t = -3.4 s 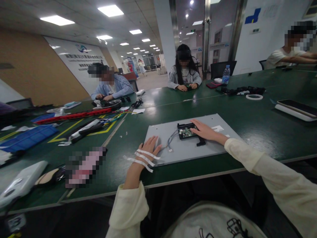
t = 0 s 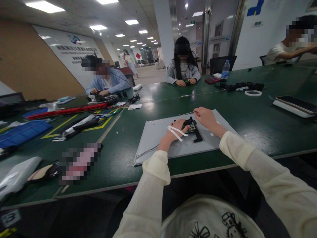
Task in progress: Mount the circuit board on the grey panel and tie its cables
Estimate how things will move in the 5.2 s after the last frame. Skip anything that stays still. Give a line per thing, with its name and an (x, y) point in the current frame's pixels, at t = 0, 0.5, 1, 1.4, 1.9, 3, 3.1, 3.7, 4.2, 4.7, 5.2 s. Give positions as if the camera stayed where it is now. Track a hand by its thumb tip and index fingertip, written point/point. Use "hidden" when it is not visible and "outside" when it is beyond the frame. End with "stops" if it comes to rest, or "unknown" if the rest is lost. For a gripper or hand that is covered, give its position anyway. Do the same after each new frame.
white tape strip: (192, 113) (189, 116) (188, 118) (187, 119) (187, 119) (191, 121) stops
left hand: (188, 126)/(186, 121) (189, 126)/(186, 121) (189, 125)/(186, 119) (185, 122)/(184, 118) (183, 122)/(184, 118) (186, 122)/(187, 121) stops
right hand: (196, 113)/(194, 114) (194, 115)/(191, 116) (192, 114)/(191, 114) (191, 118)/(190, 118) (191, 114)/(190, 114) (196, 122)/(194, 122) (197, 123)/(194, 123) (200, 125)/(195, 125) (201, 126)/(196, 124) (200, 125)/(197, 125) (201, 125)/(198, 125)

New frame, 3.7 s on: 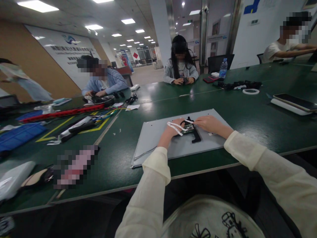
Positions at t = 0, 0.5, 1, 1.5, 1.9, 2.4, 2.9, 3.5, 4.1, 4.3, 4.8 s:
white tape strip: (177, 126) (177, 125) (177, 125) (178, 126) (177, 125) (177, 126) (177, 126) (176, 124) (180, 126) (183, 121) (191, 121)
left hand: (184, 123)/(186, 122) (184, 123)/(186, 122) (184, 124)/(185, 122) (184, 123)/(185, 121) (184, 123)/(185, 122) (184, 123)/(185, 122) (183, 123)/(186, 121) (181, 117)/(182, 113) (184, 118)/(186, 113) (177, 118)/(180, 113) (192, 123)/(189, 131)
right hand: (198, 125)/(194, 125) (199, 126)/(194, 124) (198, 125)/(195, 126) (199, 125)/(196, 125) (198, 126)/(196, 127) (202, 127)/(196, 128) (201, 126)/(195, 127) (200, 120)/(198, 122) (192, 127)/(192, 130) (196, 120)/(198, 124) (198, 120)/(204, 125)

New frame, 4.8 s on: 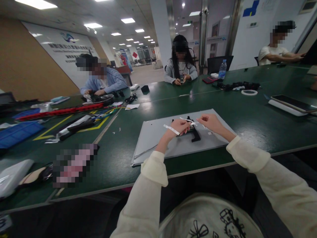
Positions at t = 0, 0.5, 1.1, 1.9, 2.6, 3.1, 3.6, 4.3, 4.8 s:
white tape strip: (191, 120) (196, 131) (195, 133) hidden hidden (196, 136) stops
white tape strip: (172, 130) (180, 142) (182, 142) (180, 142) (178, 140) (202, 125) (172, 122) (168, 130) (169, 133)
left hand: (191, 122)/(189, 131) (191, 131)/(188, 138) (191, 135)/(187, 137) (186, 136)/(183, 139) (186, 137)/(183, 140) (185, 133)/(183, 137) (161, 124)/(162, 123) (165, 130)/(168, 126) (166, 130)/(167, 124)
right hand: (197, 120)/(203, 125) (199, 126)/(205, 129) (199, 130)/(203, 131) (192, 147)/(188, 138) (191, 148)/(186, 148) (198, 125)/(195, 125) (182, 127)/(178, 127) (173, 137)/(173, 137) (173, 149)/(173, 144)

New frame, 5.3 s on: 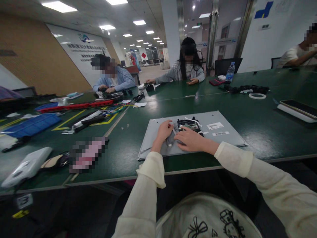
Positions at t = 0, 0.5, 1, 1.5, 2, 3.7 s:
circuit board in black frame: (189, 126) (189, 126) (189, 126) (189, 126) (189, 126) (233, 112)
grey panel: (192, 136) (192, 136) (192, 136) (192, 136) (196, 128) (244, 120)
left hand: (172, 126)/(173, 121) (172, 128)/(175, 123) (174, 128)/(175, 126) (173, 126)/(176, 125) (167, 121)/(167, 116) (173, 125)/(172, 123)
right hand: (178, 146)/(175, 141) (178, 155)/(170, 145) (178, 157)/(168, 147) (178, 156)/(168, 145) (178, 143)/(172, 133) (226, 102)/(227, 99)

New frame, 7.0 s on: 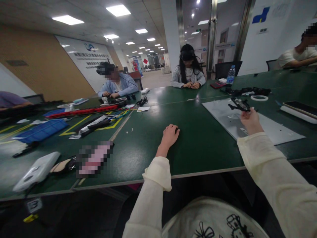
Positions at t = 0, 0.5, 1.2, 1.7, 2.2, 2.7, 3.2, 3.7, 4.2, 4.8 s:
circuit board in black frame: (240, 105) (223, 106) (199, 130) (196, 130) (196, 130) (196, 130) (196, 130) (196, 130) (199, 128) (202, 126)
white tape strip: hidden (232, 100) (203, 121) stops
white tape strip: hidden hidden (235, 121) (235, 121) (231, 118) (207, 110) (167, 136) (171, 137) (178, 135) (183, 131)
white tape strip: hidden (208, 102) (183, 134) (184, 135) (184, 135) (184, 135) hidden hidden hidden hidden
left hand: (179, 130)/(179, 129) (178, 129)/(177, 126) (184, 129)/(183, 124) (183, 132)/(184, 130) (182, 132)/(184, 130) (181, 131)/(184, 130) (180, 135)/(183, 133) (181, 132)/(183, 129) (194, 136)/(189, 120) (199, 136)/(194, 119)
right hand: (253, 107)/(252, 108) (233, 104)/(233, 104) (203, 122)/(205, 122) (212, 117)/(212, 111) (234, 119)/(236, 119) (211, 111)/(210, 110) (170, 136)/(166, 132) (183, 116)/(185, 107) (215, 117)/(219, 115) (214, 116)/(216, 114)

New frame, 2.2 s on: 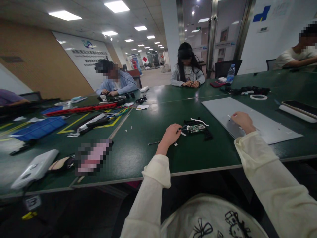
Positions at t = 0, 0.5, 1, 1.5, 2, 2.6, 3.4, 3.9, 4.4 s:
circuit board in black frame: (197, 128) (197, 128) (197, 128) (197, 128) (198, 126) (200, 124) (201, 124) (199, 115) (195, 110)
grey panel: (247, 120) (247, 120) (247, 120) (247, 120) (247, 120) (247, 120) (247, 120) (242, 119) (228, 122)
white tape strip: (200, 121) (200, 121) (200, 121) (200, 121) (199, 121) (200, 120) (200, 120) (195, 110) (190, 106)
white tape strip: (230, 117) (206, 109) (166, 134) (170, 135) (177, 133) (182, 130) (181, 129) (175, 125) (170, 124)
left hand: (181, 130)/(183, 129) (180, 130)/(183, 129) (179, 134)/(182, 131) (180, 131)/(182, 128) (192, 134)/(188, 119) (198, 134)/(193, 118) (197, 133)/(193, 118) (192, 125)/(186, 109) (187, 122)/(181, 106)
right hand: (233, 118)/(235, 118) (210, 109)/(209, 109) (169, 134)/(165, 130) (182, 115)/(184, 105) (214, 115)/(218, 114) (213, 115)/(214, 113) (211, 115)/(214, 111) (206, 118)/(209, 113) (196, 129)/(194, 122)

